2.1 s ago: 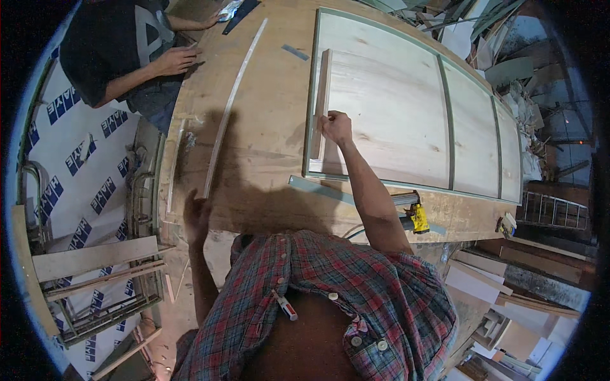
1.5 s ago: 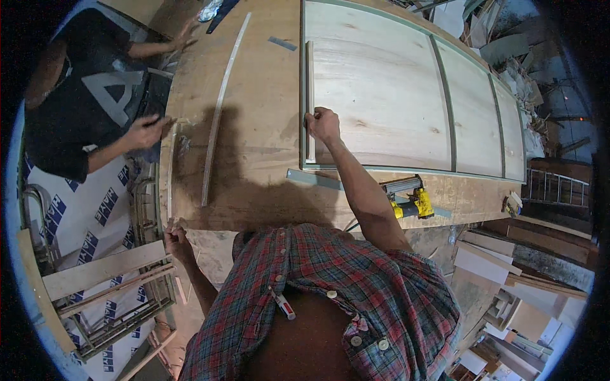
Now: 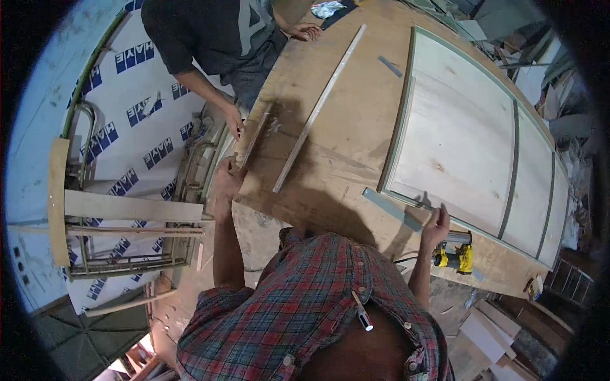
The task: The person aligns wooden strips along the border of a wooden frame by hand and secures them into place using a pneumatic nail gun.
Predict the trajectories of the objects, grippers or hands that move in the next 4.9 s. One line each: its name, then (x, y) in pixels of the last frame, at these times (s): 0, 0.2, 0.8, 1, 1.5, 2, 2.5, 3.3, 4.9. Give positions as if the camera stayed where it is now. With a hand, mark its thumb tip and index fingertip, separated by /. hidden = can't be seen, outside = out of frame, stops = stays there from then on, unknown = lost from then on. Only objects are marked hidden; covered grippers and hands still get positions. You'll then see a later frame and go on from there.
short wooden strip: (254, 138) (258, 134) (287, 139) (353, 150) (430, 85) (413, 58) (417, 60) stops
yellow pneumatic nail gun: (454, 253) (454, 253) (454, 253) (454, 253) (454, 253) (454, 253) (454, 253) (443, 253) (378, 256)
left hand: (247, 165)/(235, 156) (253, 159)/(242, 154) (281, 158)/(284, 160) (343, 166)/(342, 167) (402, 140)/(387, 127) (397, 161)/(384, 137) (402, 158)/(393, 129) (367, 145)/(364, 129) (236, 194)/(241, 193)
right hand: (435, 206)/(439, 201) (453, 244)/(458, 241) (408, 205)/(413, 196) (367, 176)/(367, 163) (427, 86)/(429, 96) (413, 58)/(416, 65) (427, 66)/(426, 69) (439, 265)/(443, 268) (392, 259)/(401, 262)

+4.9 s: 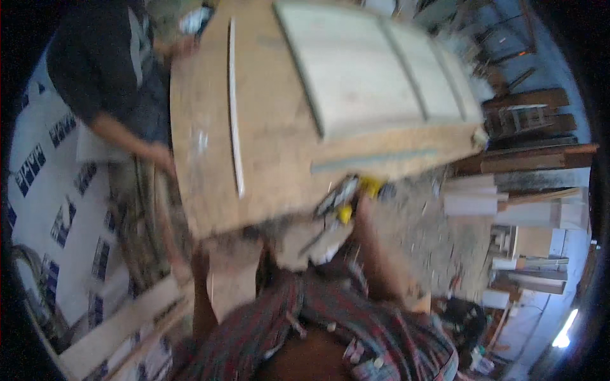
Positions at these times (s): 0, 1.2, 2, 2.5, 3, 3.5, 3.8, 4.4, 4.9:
long wooden strip: (233, 107) (233, 107) (233, 107) (233, 107) (233, 107) (235, 75) (234, 75) (238, 19) (238, 5)
yellow pneumatic nail gun: (353, 196) (345, 191) (286, 284) (295, 157) (194, 136) (172, 140) (184, 131) (199, 81) (198, 83)
left hand: (202, 243)/(205, 241) (223, 298)/(226, 298) (112, 259)/(117, 257) (141, 171)/(142, 164) (150, 88)/(159, 77) (230, 72)/(246, 67) (233, 71)/(237, 71) (238, 14)/(242, 14) (268, 21)/(285, 20)
right hand: (363, 191)/(371, 189) (342, 180)/(344, 179) (287, 281)/(290, 276) (309, 189)/(319, 185) (205, 171)/(224, 153) (165, 169)/(186, 161) (177, 157)/(197, 152) (187, 104)/(210, 100) (188, 101)/(210, 100)

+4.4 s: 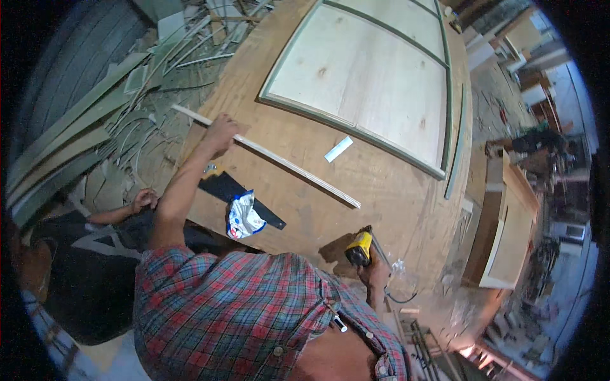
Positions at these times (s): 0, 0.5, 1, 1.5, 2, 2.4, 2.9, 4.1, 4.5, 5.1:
yellow pneumatic nail gun: (367, 251) (360, 250) (353, 249) (353, 249) (353, 249) (353, 249) (353, 249) (357, 251) (355, 250) (351, 219)
left hand: (232, 138)/(236, 132) (296, 121)/(307, 102) (283, 97)/(281, 97) (284, 100)/(278, 101) (282, 102)/(277, 102) (282, 103)/(279, 103) (280, 103)/(279, 105) (286, 110)/(291, 101) (294, 114)/(297, 102) (294, 113)/(297, 108)
right hand: (361, 263)/(370, 242) (348, 259)/(364, 240) (364, 223)/(378, 208) (341, 126)/(343, 126) (342, 126)/(342, 124) (341, 127)/(342, 122) (341, 127)/(343, 125) (343, 261)/(362, 249) (334, 259)/(352, 238) (329, 231)/(343, 209)

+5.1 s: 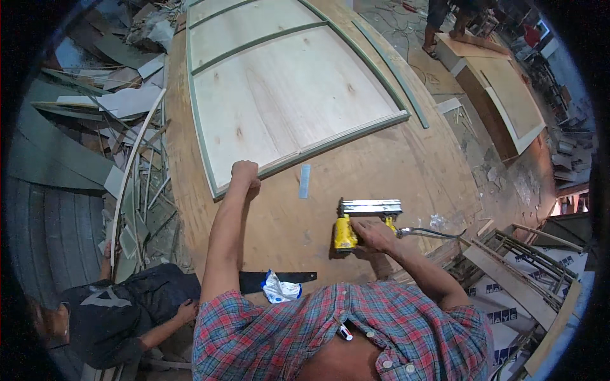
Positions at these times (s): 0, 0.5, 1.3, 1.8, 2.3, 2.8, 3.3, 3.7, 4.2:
yellow pneumatic nail gun: (364, 224) (343, 195) (330, 183) (325, 180) (331, 189) (328, 182) stops
left hand: (252, 180)/(251, 173) (248, 179)/(250, 171) (256, 178)/(255, 172) (252, 179)/(252, 173) (251, 181)/(251, 173) (283, 168)/(278, 159) (286, 168)/(282, 158) (286, 170)/(283, 159) (277, 172)/(275, 161)
right hand: (357, 244)/(353, 218) (342, 212)/(333, 187) (327, 194)/(320, 179) (323, 191)/(316, 179) (330, 203)/(320, 184) (327, 199)/(316, 179) stops

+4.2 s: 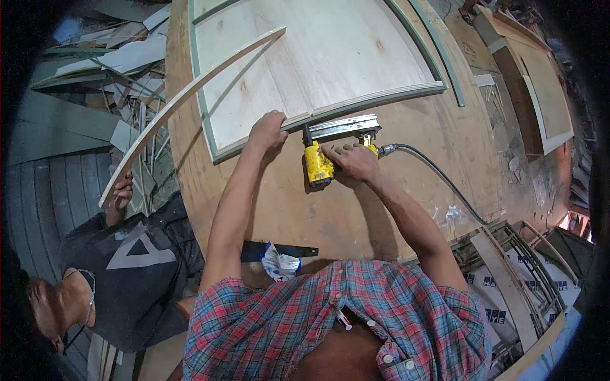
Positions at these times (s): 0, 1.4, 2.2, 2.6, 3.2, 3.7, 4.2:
short wooden strip: (261, 135) (262, 135) (262, 137) (262, 138) (262, 141) (260, 137) (282, 123)
yellow pneumatic nail gun: (338, 149) (329, 150) (373, 187) (370, 185) (372, 187) (369, 173) (365, 180)
left hand: (285, 132)/(283, 120) (286, 128)/(282, 120) (296, 131)/(293, 117) (296, 133)/(289, 123) (296, 137)/(288, 124) (268, 150)/(257, 133) (237, 142)/(239, 126)
right hand: (336, 165)/(325, 144) (327, 163)/(322, 146) (370, 201)/(363, 174) (369, 206)/(363, 174) (366, 212)/(369, 178) (367, 196)/(367, 161) (358, 200)/(362, 168)

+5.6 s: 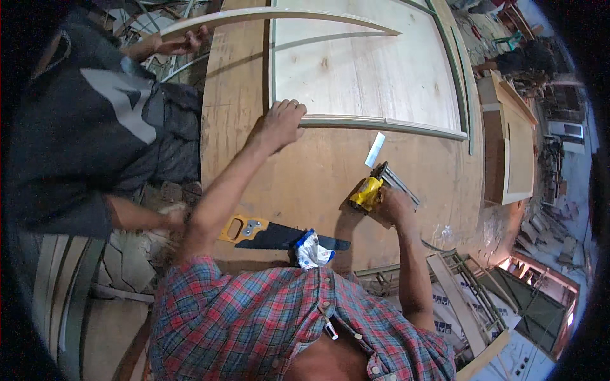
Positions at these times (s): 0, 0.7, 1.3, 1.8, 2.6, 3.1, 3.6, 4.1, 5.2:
yellow pneumatic nail gun: (380, 191) (379, 201) (379, 201) (379, 201) (379, 201) (372, 193) (370, 189) (375, 188) (361, 192)
left hand: (301, 128)/(300, 117) (300, 119)/(298, 126) (281, 117)/(278, 110) (269, 121)/(265, 122) (279, 135)/(285, 124) (428, 380)/(430, 364) outside outside (273, 192)/(268, 181)
right hand: (377, 201)/(383, 185) (305, 118)/(306, 112) (326, 114)/(327, 105) (343, 117)/(345, 111) (351, 119)/(351, 114) (383, 191)/(384, 185) (382, 210)/(382, 205) (386, 207)/(388, 198) (307, 128)/(308, 117)

